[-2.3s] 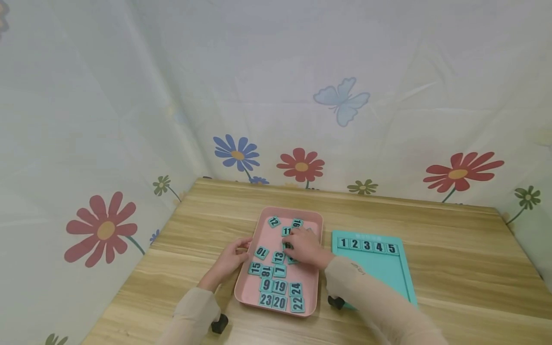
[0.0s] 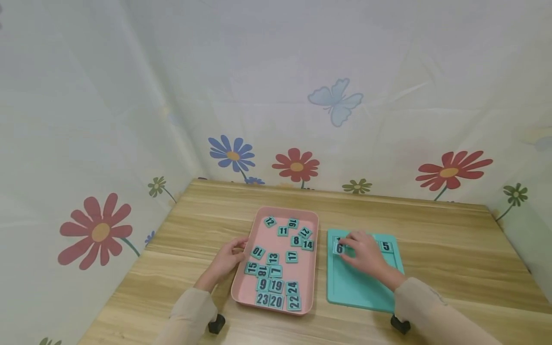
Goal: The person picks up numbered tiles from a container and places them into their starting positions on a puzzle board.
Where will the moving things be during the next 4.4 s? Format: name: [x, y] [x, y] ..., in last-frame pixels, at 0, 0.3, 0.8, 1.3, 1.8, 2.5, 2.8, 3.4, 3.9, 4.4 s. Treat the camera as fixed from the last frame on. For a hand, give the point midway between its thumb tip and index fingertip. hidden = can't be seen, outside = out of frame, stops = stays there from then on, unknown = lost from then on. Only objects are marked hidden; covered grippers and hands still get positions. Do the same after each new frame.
teal number 7 tile: [275, 271] [275, 271] [275, 271] [275, 271] [275, 271] [275, 271] [276, 272] [277, 272] [283, 268] [307, 241]
right hand: [332, 247] [332, 251] [331, 250] [321, 240] [298, 245] [272, 263] [270, 266] [271, 270] [275, 267] [301, 241]

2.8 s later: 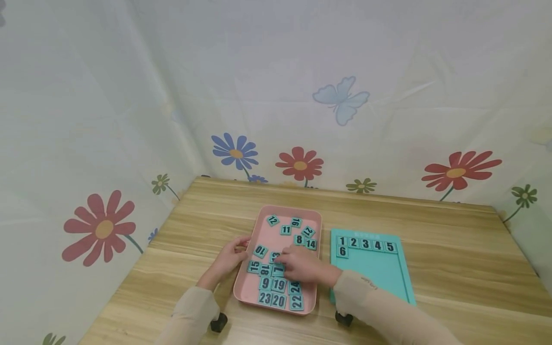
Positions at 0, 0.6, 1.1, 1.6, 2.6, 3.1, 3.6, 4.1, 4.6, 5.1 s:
teal number 7 tile: [279, 271] [280, 272] [286, 268] [311, 241] [357, 252] stops
right hand: [273, 266] [274, 269] [278, 266] [304, 241] [348, 251] [343, 250] [319, 234] [298, 237] [293, 238] [291, 238]

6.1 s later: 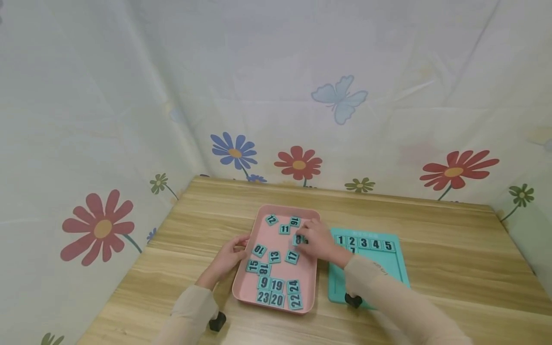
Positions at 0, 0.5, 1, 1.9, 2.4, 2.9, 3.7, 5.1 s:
teal number 8 tile: [298, 240] [318, 231] [347, 236] [367, 253] stops
right hand: [290, 238] [310, 231] [337, 235] [356, 250] [356, 251] [351, 241] [329, 228] [289, 257]

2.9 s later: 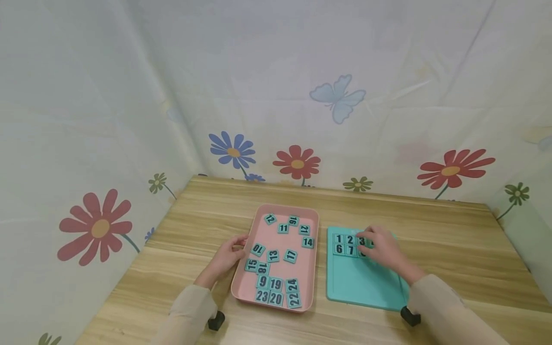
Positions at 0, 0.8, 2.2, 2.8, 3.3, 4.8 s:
teal number 9 tile: [262, 282] [262, 282] [262, 282] [262, 282] [264, 279] [297, 247]
right hand: [349, 240] [327, 227] [287, 256] [262, 278] [258, 278] [291, 245]

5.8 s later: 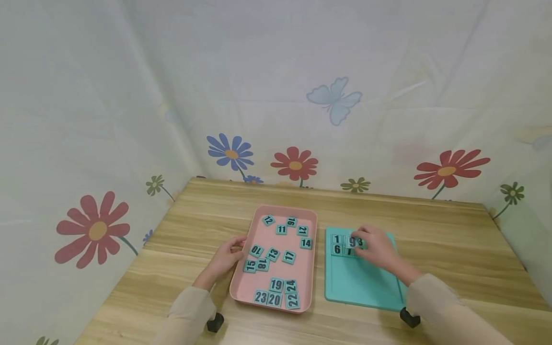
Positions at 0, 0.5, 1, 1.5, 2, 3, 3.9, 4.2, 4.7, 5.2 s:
teal number 9 tile: [353, 242] [372, 249] [374, 253] stops
teal number 10 tile: [256, 250] [256, 250] [256, 250] [256, 250] [256, 250] [256, 250] [258, 250] [267, 249] stops
right hand: [345, 241] [364, 247] [366, 251] [362, 250] [338, 244] [277, 254] [252, 258] [259, 256] [259, 255] [258, 244]

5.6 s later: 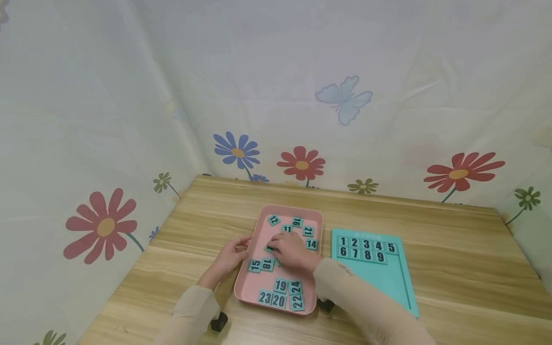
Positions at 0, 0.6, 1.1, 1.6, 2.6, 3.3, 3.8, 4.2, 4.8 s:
teal number 10 tile: [270, 248] [270, 249] [275, 248] [292, 241] [363, 283] [364, 280] [375, 274] [386, 272] [400, 272]
right hand: [264, 246] [267, 245] [268, 244] [284, 239] [347, 257] [350, 279] [364, 268] [376, 265] [391, 265]

